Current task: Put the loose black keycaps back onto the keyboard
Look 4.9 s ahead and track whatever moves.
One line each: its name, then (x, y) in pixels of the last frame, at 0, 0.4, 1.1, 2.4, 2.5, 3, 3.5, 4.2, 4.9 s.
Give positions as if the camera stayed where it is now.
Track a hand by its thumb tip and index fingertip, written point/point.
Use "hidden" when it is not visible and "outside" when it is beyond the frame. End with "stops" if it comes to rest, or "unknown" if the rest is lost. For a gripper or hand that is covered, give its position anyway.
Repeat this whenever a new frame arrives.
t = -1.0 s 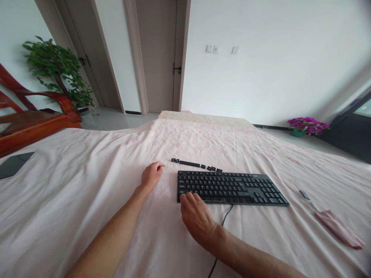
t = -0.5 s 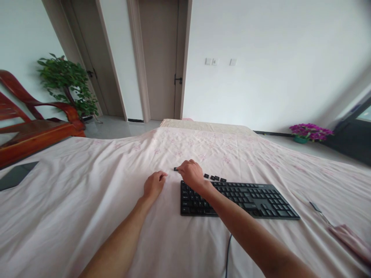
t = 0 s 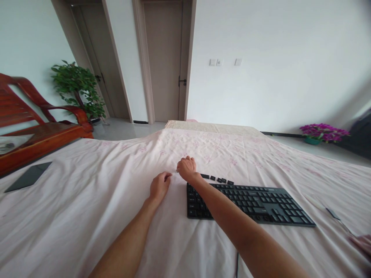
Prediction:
small black keycap: (179, 172) (176, 173) (188, 180) (201, 212) hidden hidden hidden hidden hidden
left hand: (170, 178)/(172, 176) (175, 172)/(174, 173) (187, 177)/(187, 180) (175, 181)/(176, 181) stops
right hand: (178, 168)/(178, 169) (178, 171)/(174, 171) (192, 180)/(189, 181) (203, 214)/(207, 221) (204, 214)/(206, 221) (209, 220)/(202, 220) (207, 217)/(204, 222) (209, 223)/(204, 226) (186, 170)/(185, 169)

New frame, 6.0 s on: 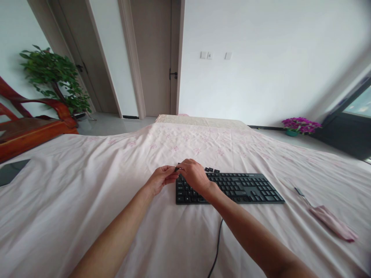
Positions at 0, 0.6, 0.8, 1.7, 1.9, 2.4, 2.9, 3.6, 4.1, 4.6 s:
small black keycap: (177, 169) (195, 197) (194, 197) (194, 199) (195, 199) (195, 199) (195, 199) hidden hidden hidden
long black spacebar keycap: (188, 166) (188, 166) (188, 166) (188, 166) (188, 166) (188, 166) (191, 173) (215, 195) (214, 200) (214, 201)
left hand: (175, 167)/(176, 170) (168, 171)/(169, 173) (168, 171)/(169, 173) (168, 171)/(169, 173) (169, 172)/(169, 173) (168, 171)/(169, 172) (183, 174)/(185, 168) (208, 192)/(207, 193) (204, 201)/(207, 197) (206, 205)/(207, 201)
right hand: (179, 170)/(177, 171) (196, 199)/(194, 200) (195, 199)/(194, 202) (203, 210)/(196, 209) (202, 187)/(197, 191) (193, 164)/(193, 166) (196, 171)/(195, 173) (227, 190)/(223, 189) (229, 201)/(223, 199) (230, 202)/(222, 204)

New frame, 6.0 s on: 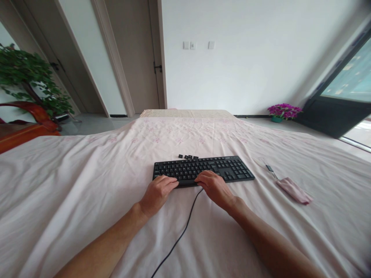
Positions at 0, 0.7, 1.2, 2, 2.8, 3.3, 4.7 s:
black wired keyboard: (203, 171) (203, 171) (203, 171) (199, 172) (191, 174) stops
long black spacebar keycap: (187, 182) (186, 182) (186, 183) (186, 183) hidden hidden (174, 183)
left hand: (174, 187)/(180, 184) (174, 189)/(180, 185) (173, 189)/(180, 187) (157, 174)/(158, 163) (185, 198)/(186, 177) (181, 192)/(181, 170) (149, 158)/(152, 157)
right hand: (200, 182)/(195, 183) (200, 181)/(193, 184) (201, 184)/(194, 188) (240, 160)/(243, 158) (233, 160)/(232, 161) (233, 160)/(233, 162) (180, 153)/(178, 154)

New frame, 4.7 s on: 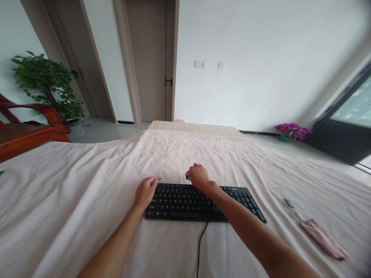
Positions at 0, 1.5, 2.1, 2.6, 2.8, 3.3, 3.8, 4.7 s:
small black keycap: (187, 177) (203, 216) stops
small black keycap: (196, 180) (196, 180) (196, 180) (196, 180) (196, 180) (196, 180) (196, 180) (203, 188)
right hand: (190, 177)/(188, 177) (207, 218)/(199, 218) (206, 218)/(200, 217) (205, 218)/(203, 222) (207, 219)/(205, 224) (214, 223)/(203, 224) (197, 179)/(197, 179) (204, 189)/(200, 186)

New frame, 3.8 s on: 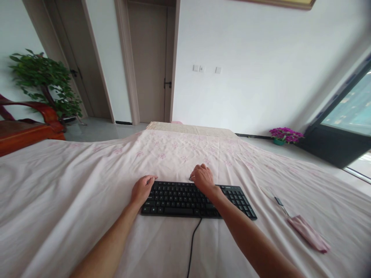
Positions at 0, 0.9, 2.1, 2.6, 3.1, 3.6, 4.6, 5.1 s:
small black keycap: (191, 178) (197, 185) (202, 211) (201, 211) (202, 213) hidden hidden (203, 213)
right hand: (192, 177)/(192, 177) (198, 186)/(195, 184) (204, 211)/(200, 210) (204, 211)/(201, 213) (205, 212)/(202, 217) (205, 214)/(202, 216) (211, 215)/(202, 217) (196, 177)/(195, 176)

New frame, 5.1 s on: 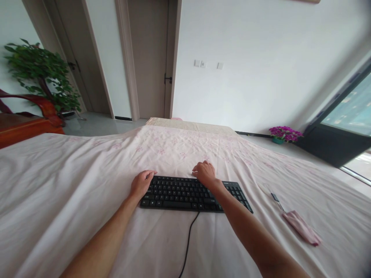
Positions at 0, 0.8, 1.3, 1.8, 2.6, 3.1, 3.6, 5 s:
small black keycap: (191, 174) (187, 173) (207, 200) (208, 206) stops
small black keycap: (200, 176) (200, 176) (200, 176) (200, 176) (200, 176) (200, 176) (200, 175) (215, 207)
right hand: (195, 172)/(195, 172) (189, 172)/(186, 172) (210, 200)/(205, 198) (208, 207)/(204, 207) (211, 209)/(205, 210) (212, 183)/(204, 182) (202, 176)/(199, 175) (216, 208)/(213, 211)

